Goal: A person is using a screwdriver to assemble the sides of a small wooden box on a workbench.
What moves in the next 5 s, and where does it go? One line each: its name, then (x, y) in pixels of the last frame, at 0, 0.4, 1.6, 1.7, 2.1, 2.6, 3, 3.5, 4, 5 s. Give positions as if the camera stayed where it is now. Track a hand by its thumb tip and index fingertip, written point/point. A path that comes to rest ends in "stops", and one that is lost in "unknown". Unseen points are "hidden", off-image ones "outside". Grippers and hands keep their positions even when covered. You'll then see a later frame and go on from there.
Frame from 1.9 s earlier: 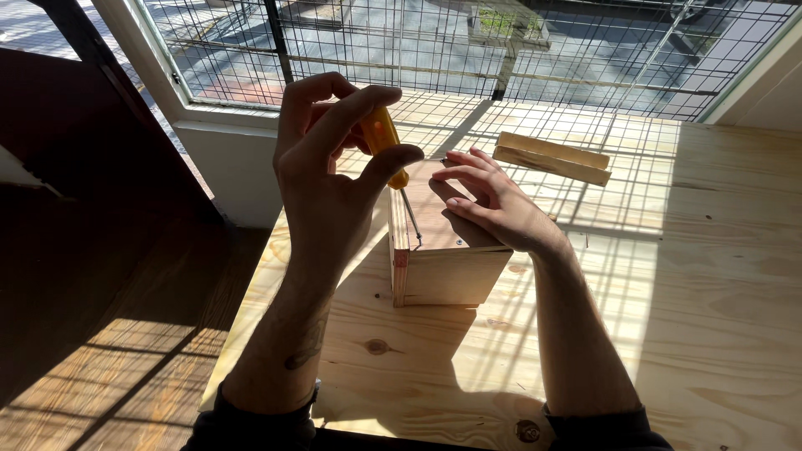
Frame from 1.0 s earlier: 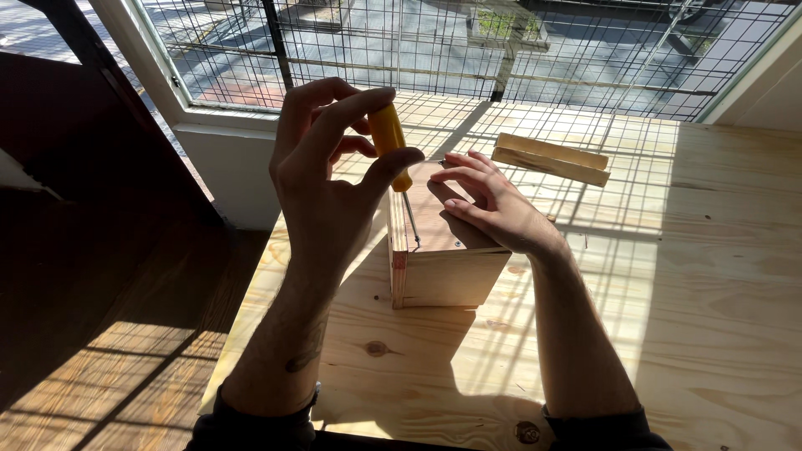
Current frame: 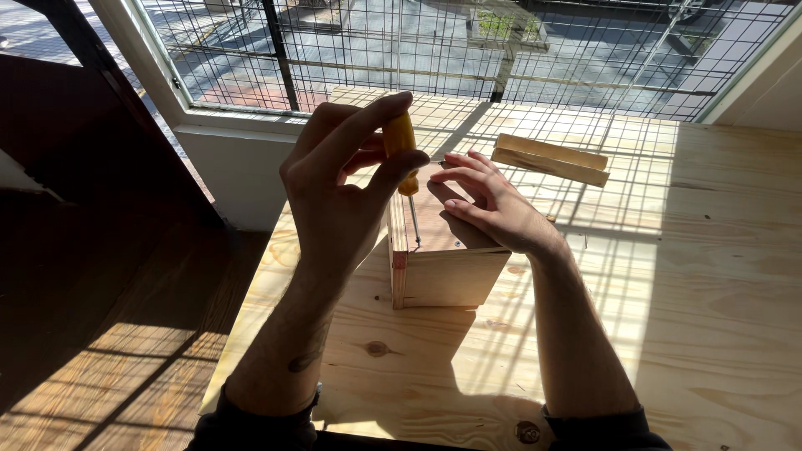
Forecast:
yellow-handled screwdriver: (405, 173) (415, 172) (423, 171) (421, 171) (410, 168) (409, 170) (434, 168) (417, 170) (424, 168) (436, 155)
left hand: (429, 154)/(400, 99) (447, 165)/(425, 110) (443, 58)/(426, 140) (443, 53)/(444, 107) (417, 42)/(416, 107) (410, 70)/(433, 100) (458, 69)/(469, 112) (403, 53)/(433, 106) (436, 57)/(442, 96) (449, 74)/(477, 97)
right hand: (448, 205)/(434, 182) (447, 204)/(440, 177) (448, 204)/(445, 190) (441, 210)/(436, 179) (430, 218)/(419, 185) (429, 161)/(398, 177) (439, 163)/(429, 194) (420, 184)/(413, 202) (421, 184)/(413, 195) (426, 181)/(427, 206)

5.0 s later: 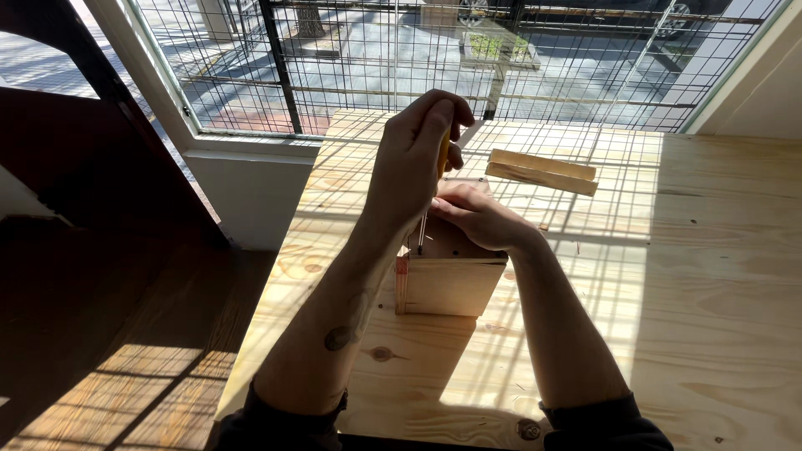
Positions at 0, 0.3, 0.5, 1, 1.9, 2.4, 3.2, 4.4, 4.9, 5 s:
yellow-handled screwdriver: (437, 175) (437, 192) (436, 189) (443, 199) (426, 189) (422, 187) (429, 199) (445, 205) (414, 179) (415, 193)
left hand: (447, 107)/(471, 125) (460, 89)/(472, 142) (470, 126)/(483, 111) (483, 141)/(502, 153) (436, 130)/(451, 147) (424, 106)/(437, 139) (440, 104)/(443, 156) (470, 122)/(470, 183) (401, 110)/(423, 140) (410, 115)/(418, 146)
right hand: (428, 199)/(430, 221) (435, 204)/(433, 218) (430, 201)/(430, 221) (434, 206)/(434, 224) (426, 204)/(438, 226) (426, 201)/(433, 225) (432, 206)/(424, 213) (437, 212)/(441, 231) (424, 201)/(405, 208) (424, 202)/(412, 217)

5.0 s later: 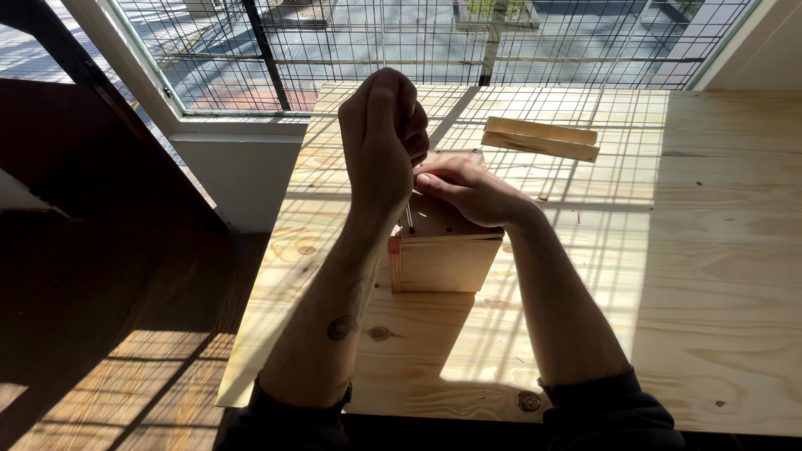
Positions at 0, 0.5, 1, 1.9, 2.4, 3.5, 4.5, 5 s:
yellow-handled screwdriver: (402, 169) (419, 153) (432, 157) (419, 185) (441, 253) (513, 262) (491, 279) (504, 262)
small wooden box: (444, 228) (444, 228) (444, 228) (444, 228) (444, 228) (444, 222) (389, 236) (395, 235)
left hand: (393, 82)/(403, 116) (406, 85)/(435, 114) (438, 84)/(459, 126) (428, 97)/(434, 147) (502, 325)/(523, 329) (415, 246)/(419, 207) (300, 239)/(336, 232) (418, 320)/(429, 248)
right hand: (416, 177)/(404, 194) (419, 179)/(433, 206) (422, 182)/(423, 199) (422, 184)/(425, 194) (528, 177)/(482, 200) (495, 247)/(493, 246) (455, 284)/(444, 256) (479, 256)/(475, 229)

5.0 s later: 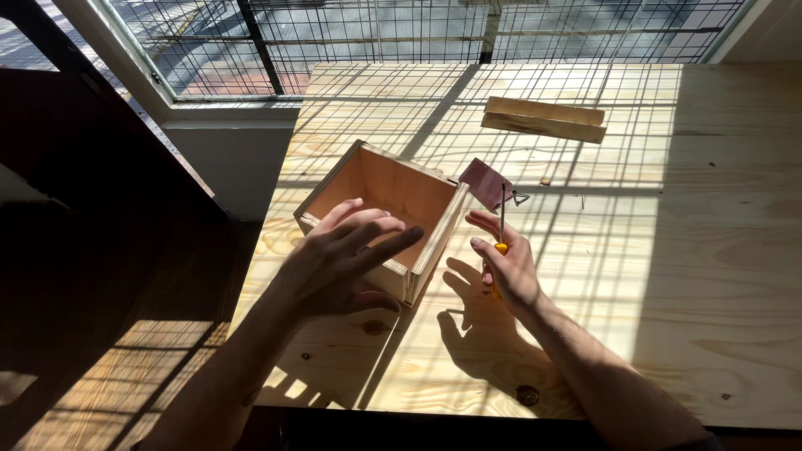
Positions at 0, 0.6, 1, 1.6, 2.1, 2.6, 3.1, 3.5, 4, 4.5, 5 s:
yellow-handled screwdriver: (501, 247) (485, 247) (485, 247) (486, 245) (522, 237) (571, 220) (525, 184) (521, 190) (560, 176) (523, 213) (510, 213)
small wooden box: (382, 222) (389, 218) (389, 218) (388, 220) (392, 226) (398, 247) (422, 253) (421, 250) (423, 250) (423, 239) (423, 237)
left hand: (408, 311)/(418, 234) (407, 290)/(434, 254) (405, 285)/(431, 255) (421, 298)/(433, 258) (438, 284)/(430, 238) (391, 275)/(358, 232) (406, 309)/(373, 223) (402, 345)/(390, 210) (404, 314)/(407, 228) (410, 290)/(414, 221) (408, 288)/(416, 222)
right hand: (474, 241)/(471, 213) (456, 250)/(459, 211) (458, 255)/(460, 211) (464, 250)/(461, 213) (508, 221)/(485, 196) (568, 193)/(555, 190) (528, 176)/(529, 188) (519, 196)/(513, 195) (541, 176)/(532, 170) (490, 204)/(484, 204) (483, 204)/(483, 205)

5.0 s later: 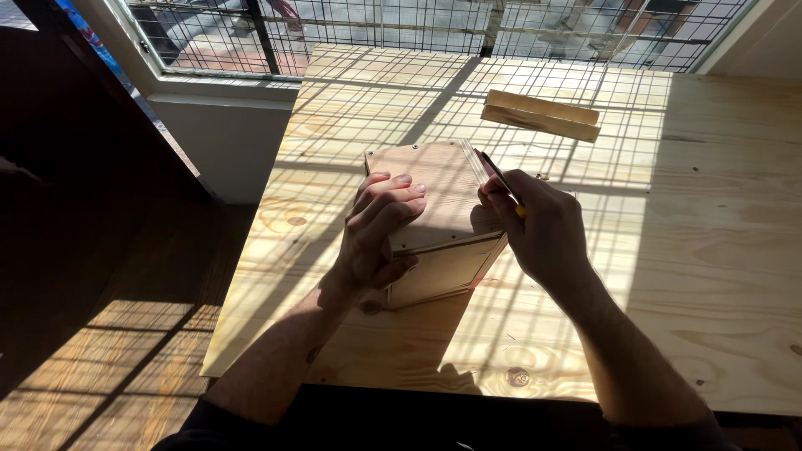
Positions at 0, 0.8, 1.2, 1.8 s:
yellow-handled screwdriver: (516, 204) (509, 222) (511, 228) (492, 239)
right hand: (490, 195)/(490, 195) (468, 217)/(470, 210) (465, 218)/(464, 212) (461, 227)/(456, 219)

